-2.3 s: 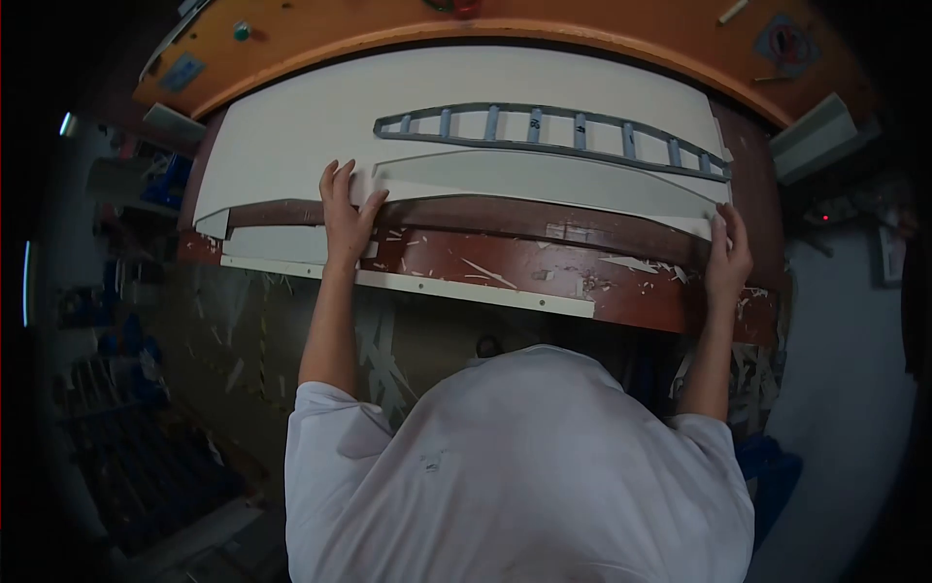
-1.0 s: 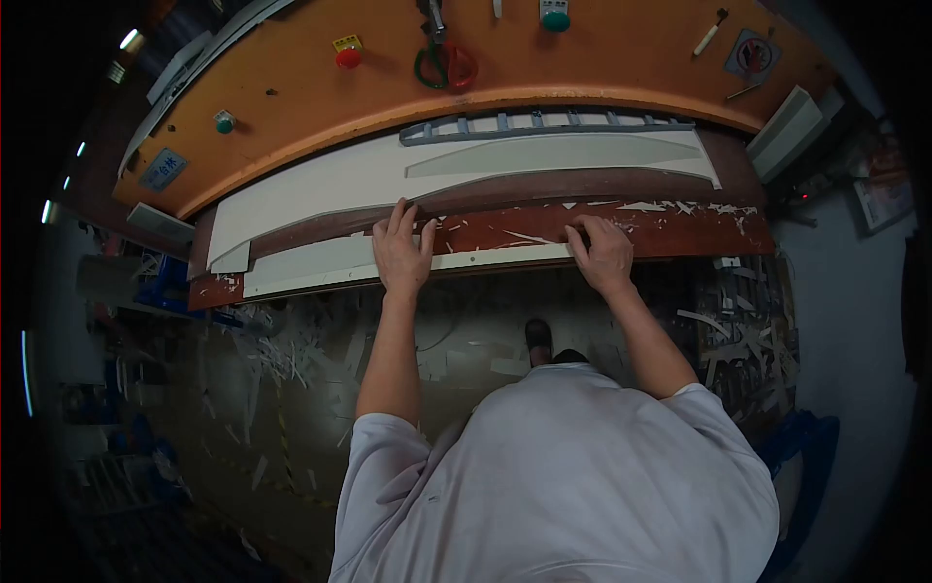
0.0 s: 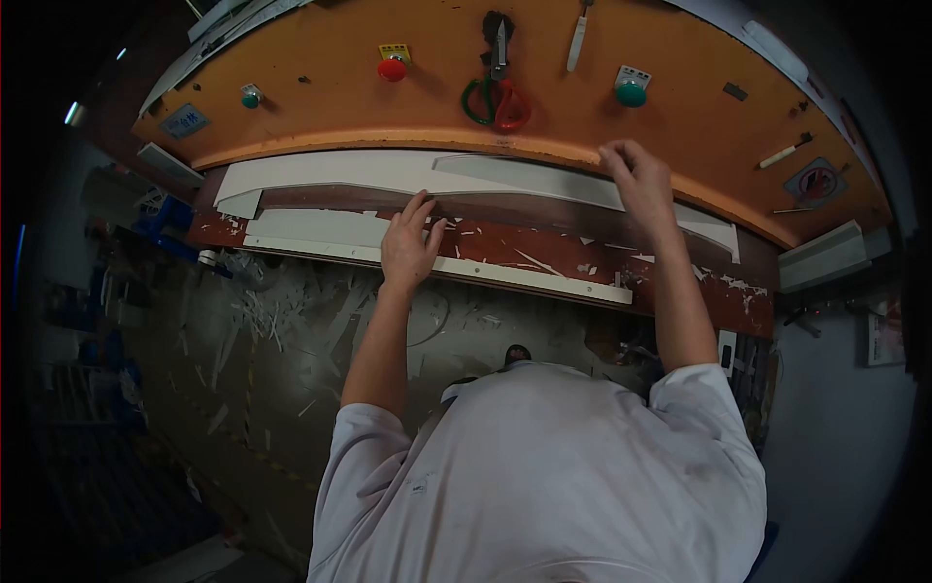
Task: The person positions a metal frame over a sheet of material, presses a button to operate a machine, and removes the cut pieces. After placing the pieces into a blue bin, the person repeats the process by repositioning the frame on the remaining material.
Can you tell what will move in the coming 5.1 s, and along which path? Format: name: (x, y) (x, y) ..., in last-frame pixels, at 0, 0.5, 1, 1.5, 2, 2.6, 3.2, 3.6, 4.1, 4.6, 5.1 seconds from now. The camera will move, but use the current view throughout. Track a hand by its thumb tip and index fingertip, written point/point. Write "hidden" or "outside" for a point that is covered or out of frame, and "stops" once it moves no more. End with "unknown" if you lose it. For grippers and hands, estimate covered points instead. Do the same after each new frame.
ladder-shaped metal cutting die: (580, 157) (580, 157) (580, 157) (580, 157) (581, 171) (585, 103) (821, 181) (781, 174) (775, 177) (794, 162) (708, 168)
tapered cream cut piece: hidden hidden hidden hidden hidden (557, 64) (806, 126) (764, 127) (779, 131) (790, 112) (516, 222)
red-brown sliding press table: (488, 243) (494, 238) (488, 250) (493, 312) stops
left hand: (441, 222)/(431, 204) (443, 228)/(433, 203) (442, 231)/(430, 207) (434, 123)/(431, 113) (434, 129)/(432, 118) (430, 141)/(432, 120) (440, 128)/(435, 119) (726, 3)/(728, 0) (760, 32)/(750, 33) (791, 71)/(770, 73) (203, 213)/(294, 145)
right hand: (602, 151)/(606, 154) (551, 279)/(563, 275) (550, 273)/(564, 275) (557, 266)/(564, 262) (474, 150)/(485, 122) (504, 51)/(519, 37) (792, 52)/(803, 54) (794, 110)/(805, 111) (797, 97)/(807, 96) (795, 72)/(808, 69) (572, 48)/(589, 23)

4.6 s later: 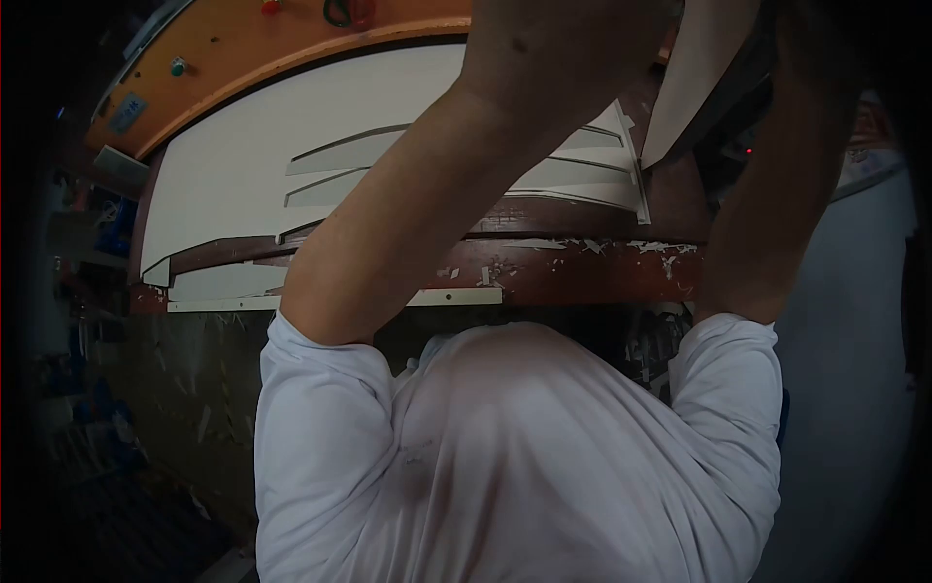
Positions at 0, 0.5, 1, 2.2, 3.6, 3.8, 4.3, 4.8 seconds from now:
ladder-shaped metal cutting die: (735, 87) (604, 108) (463, 159) (463, 159) (463, 159) (463, 159) (457, 169) (458, 112)
tapered cream cut piece: (709, 44) (254, 395) (193, 357) (759, 476) hidden hidden hidden hidden
left hand: outside (131, 499)/(128, 445) (116, 413)/(119, 367) (776, 425)/(763, 423) (461, 346)/(462, 327) (412, 325)/(414, 307) (300, 230)/(307, 216) (249, 152)/(267, 148)
right hand: outside (308, 71)/(336, 11) (288, 252)/(302, 242) (757, 520)/(756, 514) (589, 286)/(605, 248) (527, 237)/(541, 182) (485, 201)/(477, 134) (503, 139)/(501, 81)

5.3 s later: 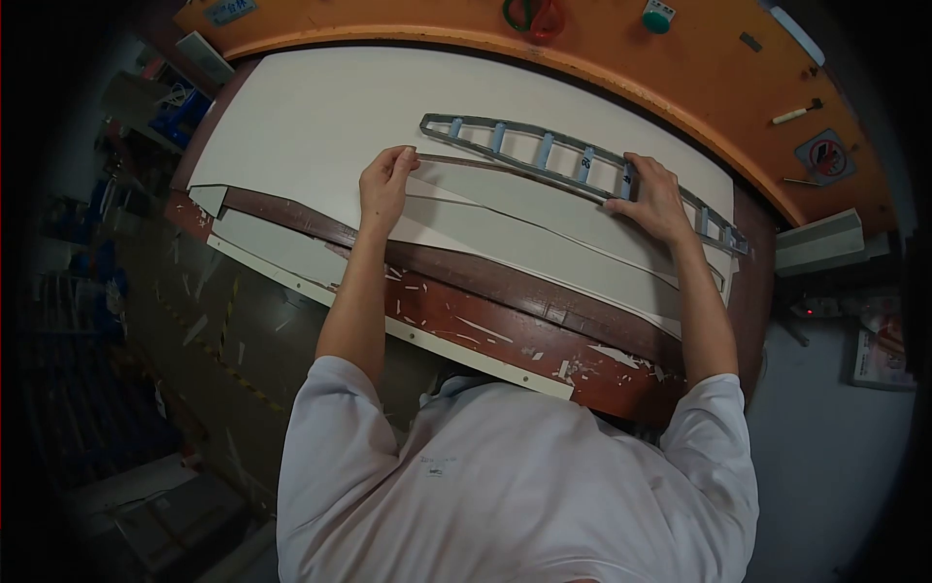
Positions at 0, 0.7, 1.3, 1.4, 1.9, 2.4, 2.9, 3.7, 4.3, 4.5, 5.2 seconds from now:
ladder-shaped metal cutting die: (585, 165) (585, 165) (604, 174) (612, 176) (612, 180) (607, 178) (638, 190) (640, 187) (598, 172) (605, 174) (661, 198)
left hand: (407, 150)/(412, 149) (433, 154)/(415, 137) (469, 150)/(438, 106) (467, 150)/(437, 107) (468, 145)/(441, 106) (471, 147)/(441, 107) (459, 145)/(437, 107) (461, 146)/(439, 106) (471, 148)/(440, 108) (467, 147)/(440, 108) (459, 145)/(437, 108)
right hand: (610, 208)/(630, 157) (687, 209)/(711, 188) (730, 268)/(743, 250) (729, 268)/(743, 249) (731, 273)/(739, 255) (728, 273)/(737, 253) (745, 279)/(749, 262) (737, 277)/(741, 256) (731, 275)/(737, 254) (730, 272)/(736, 252) (742, 277)/(746, 260)

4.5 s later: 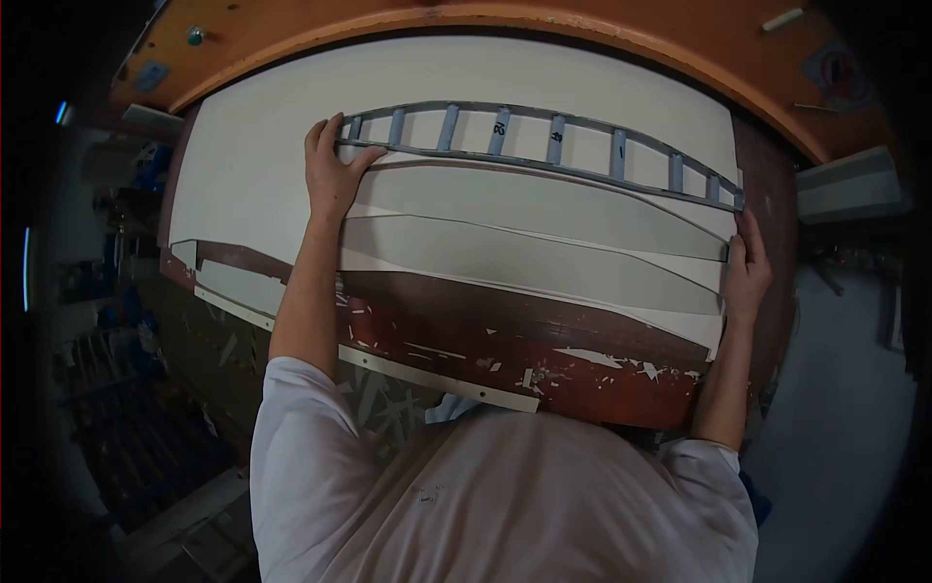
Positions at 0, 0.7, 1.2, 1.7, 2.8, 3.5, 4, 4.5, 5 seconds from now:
ladder-shaped metal cutting die: (542, 137) (586, 147) (540, 133) (520, 129) (512, 125) stops
red-brown sliding press table: (437, 338) (437, 338) (437, 338) (420, 319) (381, 307) (375, 324) (370, 340) (366, 338) (353, 336)
large cream material sheet: (444, 131) (444, 131) (444, 131) (444, 131) (352, 174) (312, 213) (292, 248) (339, 190) (372, 145)
left hand: (378, 149)/(338, 117) (372, 147)/(338, 116) (382, 148)/(337, 117) (381, 148)/(335, 118) (337, 280)/(319, 247) (335, 284)/(314, 253) unknown
right hand: (737, 235)/(743, 206) (753, 240)/(757, 216) (701, 302)/(706, 274) (471, 381)/(471, 369) (476, 375)/(483, 371) (484, 376)/(490, 367) (440, 101)/(486, 81) (416, 387)/(427, 371) (409, 387)/(425, 379)

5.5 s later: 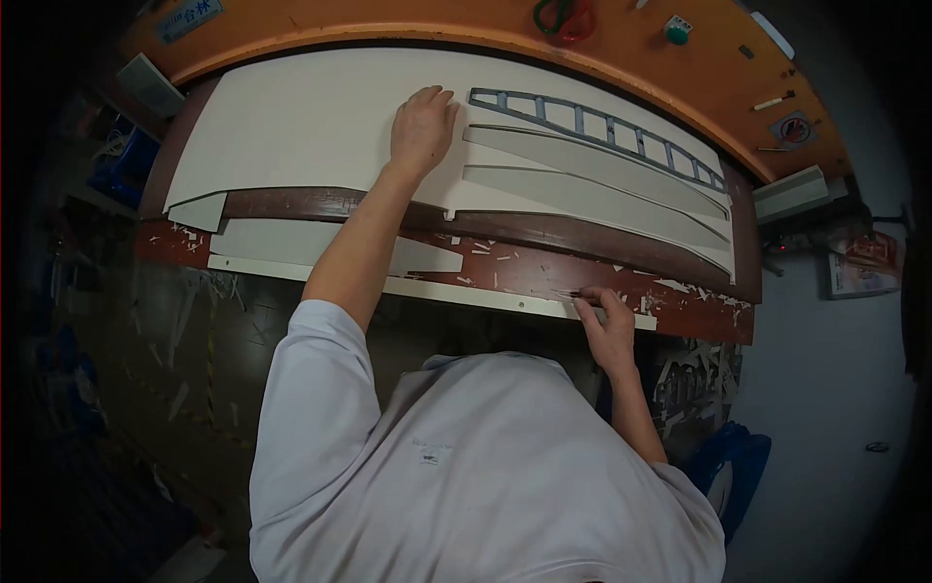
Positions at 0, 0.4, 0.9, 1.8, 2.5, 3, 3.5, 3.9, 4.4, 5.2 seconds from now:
ladder-shaped metal cutting die: (600, 128) (604, 130) (599, 118) (844, 245) (813, 188) (809, 196) (788, 168) (638, 176) stops
tapered cream cut piece: hidden hidden hidden (855, 227) (838, 202) (841, 214) (786, 357) (815, 485) (598, 397) (742, 485)
left hand: (455, 104)/(450, 96) (452, 97)/(448, 87) (450, 98)/(446, 81) (485, 92)/(479, 75) (884, 220)/(876, 200) (888, 244)/(877, 223) (782, 500)/(778, 429) outside/(784, 579) outside/(565, 570) (782, 442)/(771, 437)
right hand: (579, 301)/(586, 291) (533, 126)/(545, 94) (520, 101)/(532, 73) unknown

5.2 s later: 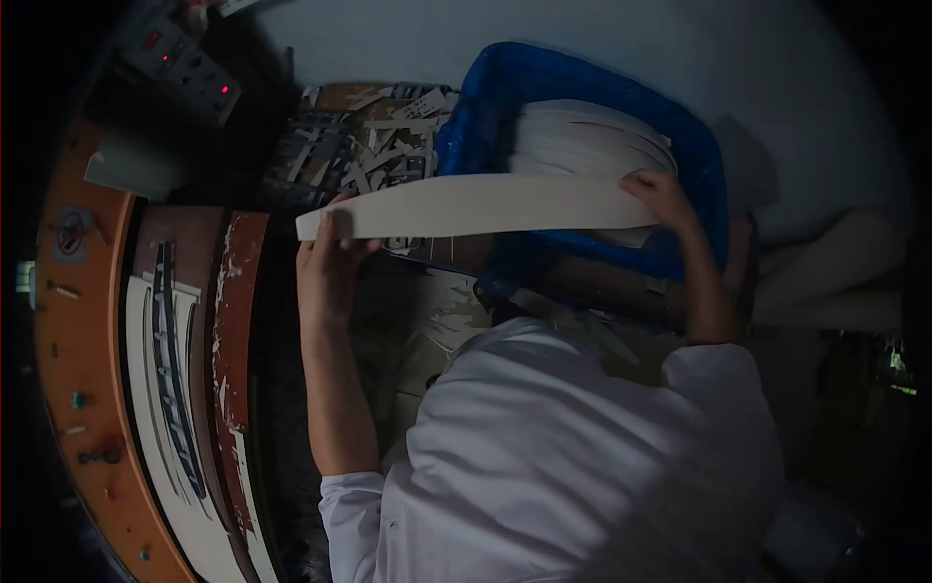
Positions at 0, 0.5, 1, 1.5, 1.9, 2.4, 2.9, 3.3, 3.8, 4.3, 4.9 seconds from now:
ladder-shaped metal cutting die: (167, 372) (167, 372) (167, 372) (167, 372) (167, 372) (189, 395) (194, 507) (225, 555) (238, 548) (236, 557) (238, 559)
tapered cream cut piece: (488, 204) (595, 153) (580, 165) hidden hidden hidden hidden hidden hidden hidden hidden
left hand: (321, 209)/(350, 198) (440, 162)/(426, 157) (367, 305)/(352, 298) outside outside outside outside outside outside stops
right hand: (621, 184)/(620, 184) (641, 155)/(661, 142) (595, 197)/(603, 169) (258, 345)/(244, 327) (182, 402)/(151, 392) (179, 393)/(153, 390) (201, 528)/(172, 518) (235, 582)/(211, 571) outside/(225, 575) (208, 536)/(199, 524) (212, 528)/(204, 516)

